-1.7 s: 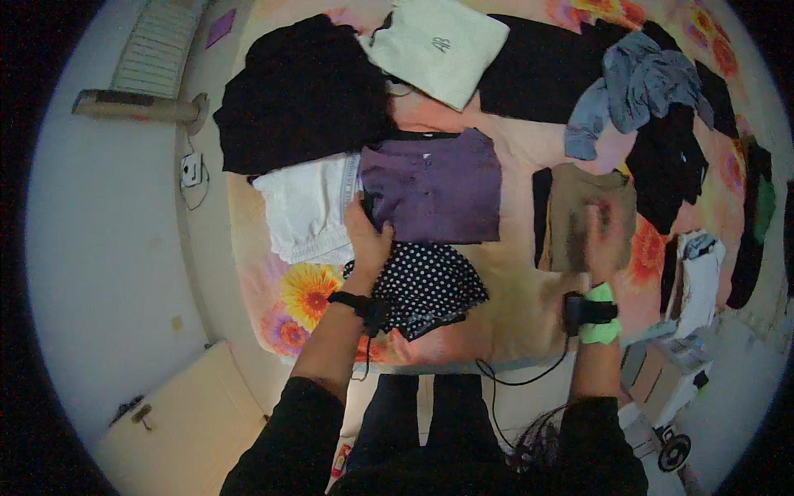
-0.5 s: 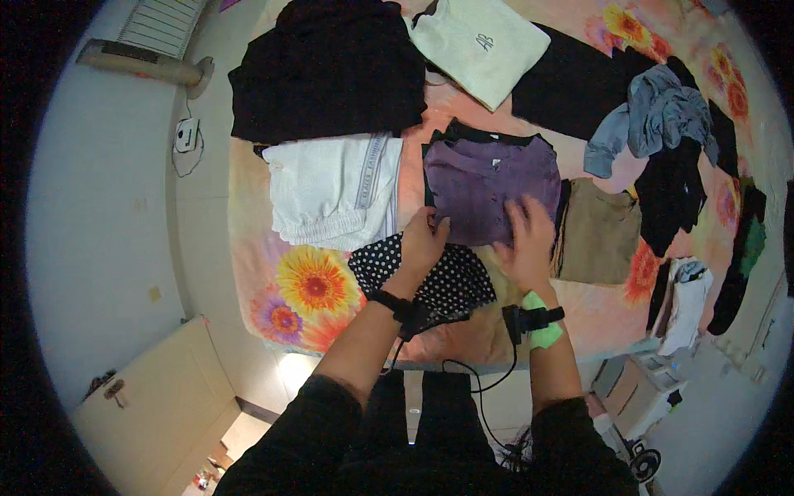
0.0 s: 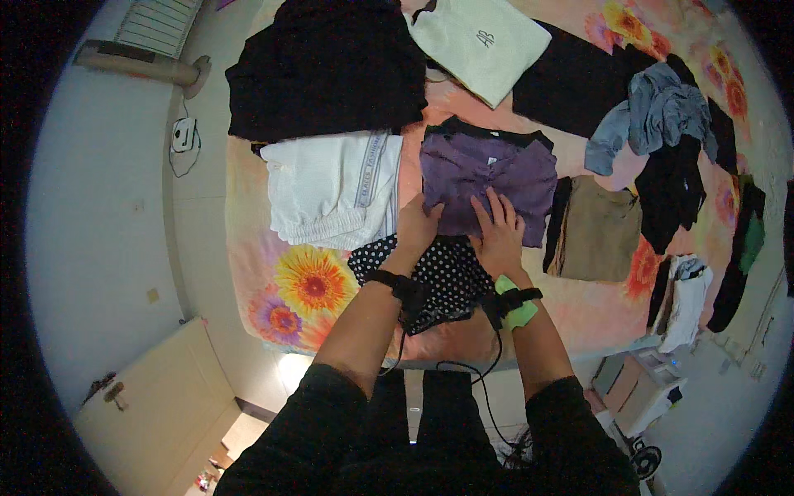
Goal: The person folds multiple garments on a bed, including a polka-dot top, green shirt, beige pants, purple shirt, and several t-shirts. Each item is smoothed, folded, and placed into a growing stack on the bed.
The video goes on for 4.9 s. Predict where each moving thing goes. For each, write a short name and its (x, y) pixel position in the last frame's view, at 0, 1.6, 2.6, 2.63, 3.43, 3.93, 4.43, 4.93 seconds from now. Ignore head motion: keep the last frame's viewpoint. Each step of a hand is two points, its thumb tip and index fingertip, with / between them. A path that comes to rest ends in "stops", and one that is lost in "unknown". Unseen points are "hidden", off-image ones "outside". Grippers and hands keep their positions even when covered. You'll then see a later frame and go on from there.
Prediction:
black polka-dot garment: (433, 279) (380, 344) (324, 352) (322, 347) (302, 288) stops
left hand: (443, 202)/(432, 196) (364, 355)/(371, 334) (306, 369)/(311, 353) (301, 363)/(305, 346) (269, 368)/(270, 368) (284, 385)/(285, 380) (376, 317)/(387, 317) (398, 228)/(412, 239)
right hand: (470, 233)/(476, 198) (404, 344)/(408, 323) (352, 364)/(350, 336) (349, 362)/(349, 332) (513, 413)/(525, 412) (492, 397)/(492, 388) (552, 409)/(540, 401) (555, 236)/(538, 237)

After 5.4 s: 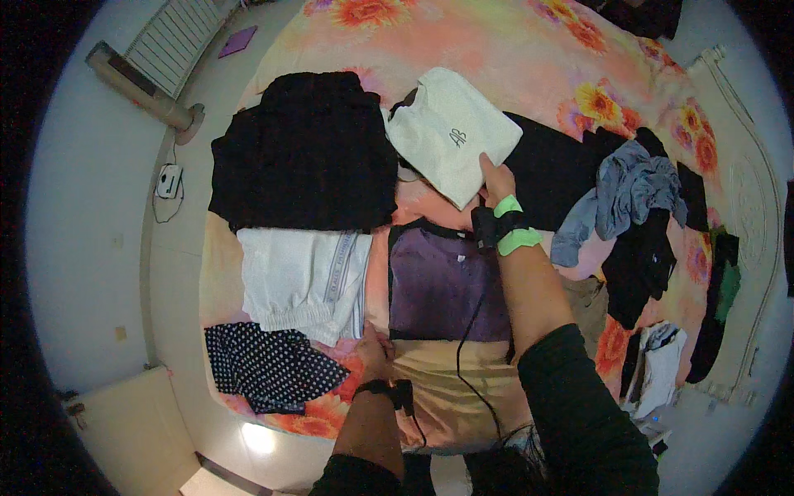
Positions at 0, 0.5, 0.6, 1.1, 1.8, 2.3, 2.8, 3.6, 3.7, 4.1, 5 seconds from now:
cream sweater with AB monogram: (453, 134) (453, 131) (453, 133) (482, 84) (525, 71) (477, 82) (430, 86) (437, 122) stops
dark brown folded garment bundle: hidden hidden hidden (436, 118) (436, 118) (436, 118) (436, 118) (436, 118) (436, 118) (486, 112) (455, 55)
right hand: (483, 154)/(482, 162) (473, 145)/(494, 147) (475, 144)/(494, 142) (530, 69)/(514, 64) (574, 69)/(557, 58) (515, 62)/(506, 54) (489, 95)/(476, 91) (491, 144)/(477, 143) (479, 168)/(483, 168) (462, 160)/(471, 147) (520, 97)/(502, 92)

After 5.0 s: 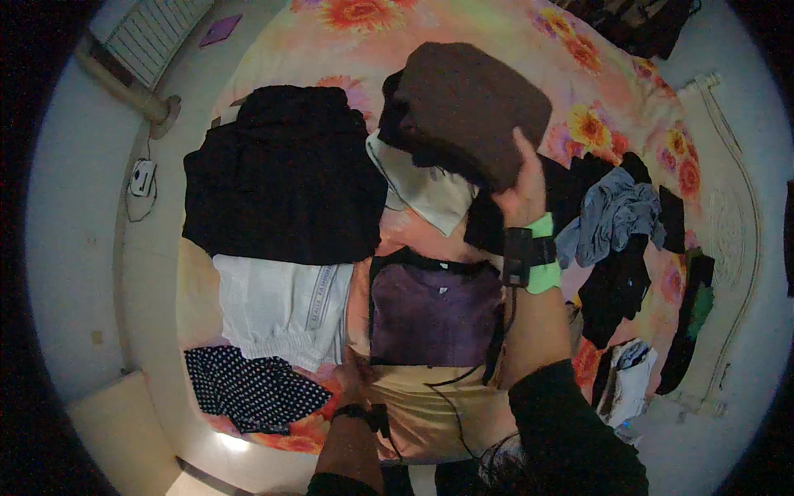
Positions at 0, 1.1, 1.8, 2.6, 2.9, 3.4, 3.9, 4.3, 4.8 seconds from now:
cream sweater with AB monogram: (424, 188) (439, 211) (409, 109) (472, 111) (472, 111) (472, 111) (472, 111) (472, 111) hidden
dark brown folded garment bundle: (471, 109) (453, 158) (462, 75) (436, 137) stops
left hand: (348, 349)/(357, 363) (341, 346)/(355, 358) (353, 347)/(363, 359) (317, 343)/(333, 350) (303, 335)/(325, 336) (327, 332)/(340, 341) (437, 447)/(431, 453) (492, 484)/(484, 487) outside
right hand: (518, 132)/(499, 121) (475, 166)/(469, 153) (487, 96)/(468, 81) (468, 388)/(462, 393) (506, 410)/(501, 414) (511, 455)/(506, 461) outside outside outside

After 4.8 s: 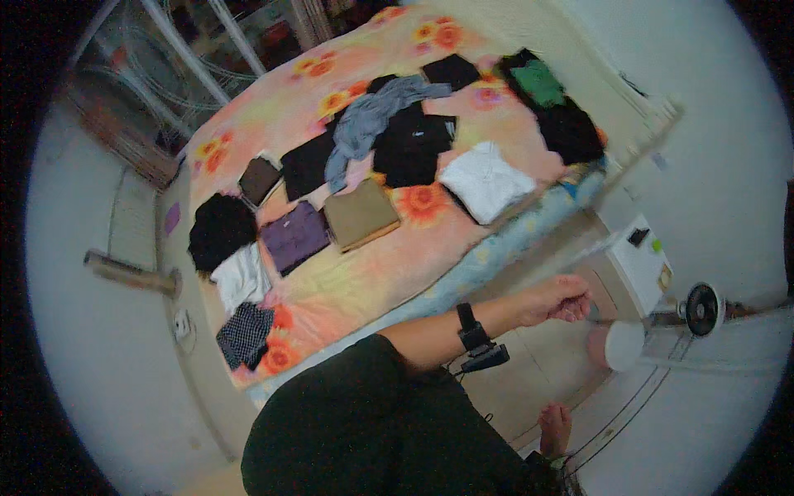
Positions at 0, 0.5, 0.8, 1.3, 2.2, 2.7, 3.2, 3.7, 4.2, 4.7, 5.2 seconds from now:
khaki folded shirt stack: (361, 215) (361, 215) (361, 215) (364, 210) (366, 216) (358, 210) (404, 202) (413, 211) stops
left hand: (582, 284)/(584, 299) (487, 265)/(489, 272) (398, 225)/(397, 231) (352, 203)/(351, 199) (345, 207)/(334, 198) (340, 217)/(345, 223) (387, 198)/(389, 191) (396, 185)/(395, 174) (471, 205)/(492, 194) (472, 205)/(493, 199) (486, 178)/(494, 172)
right hand: (554, 408)/(550, 407) (536, 393)/(531, 392) (469, 303)/(465, 301) (385, 226)/(384, 229) (387, 227)/(401, 227) (377, 222)/(394, 215) (411, 240)/(436, 242) (461, 313)/(466, 315) (444, 275)/(448, 274) (439, 282)/(441, 282) (434, 287)/(437, 286)

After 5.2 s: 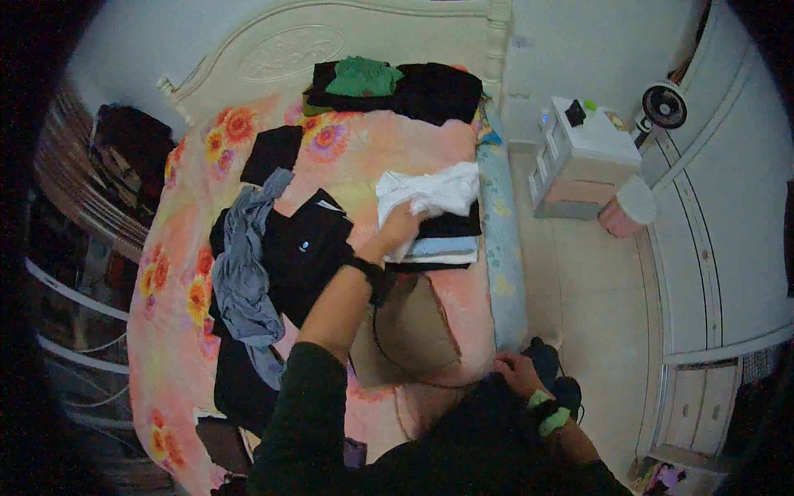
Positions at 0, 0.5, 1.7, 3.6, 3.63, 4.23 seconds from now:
white collared shirt: (426, 198) (337, 178) (393, 319) stops
black folded garment: (449, 223) (449, 223) (449, 223) (410, 175) (411, 174) (384, 205)
left hand: (424, 214)/(423, 199) (295, 180)/(312, 176) (398, 364)/(416, 341) (416, 351)/(411, 325) (416, 351)/(411, 325) (420, 346)/(414, 319)
right hand: (498, 362)/(496, 356) (499, 361)/(499, 359) (503, 365)/(504, 361) (440, 171)/(439, 169) (441, 171)/(440, 168) (422, 161)/(429, 160)

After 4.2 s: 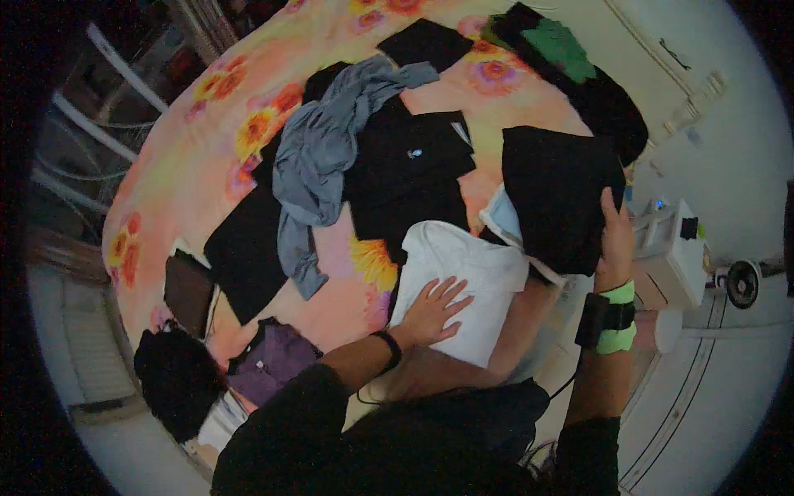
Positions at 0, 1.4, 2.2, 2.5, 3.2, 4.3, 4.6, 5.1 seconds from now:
black folded garment: (561, 196) (321, 311) (321, 311) (321, 311) (321, 311) (321, 311) (321, 311) hidden
light blue shirt: (502, 215) (579, 177) (353, 219) (344, 269) stops
gray knit top: hidden (547, 221) (547, 221) (547, 221) (550, 214) (469, 224) (415, 228) (349, 267)
left hand: (459, 323)/(472, 297) (459, 323)/(473, 298) (459, 325)/(472, 299) (460, 327)/(471, 298) (456, 324)/(470, 299) (456, 324)/(465, 300) (455, 332)/(457, 313) (458, 318)/(471, 294)
right hand: (610, 186)/(603, 183) (594, 194)/(597, 193) (355, 282)/(350, 258) (407, 285)/(410, 251) (540, 248)/(548, 222) (486, 223)/(485, 206) (406, 250)/(411, 217) (349, 319)/(333, 288)

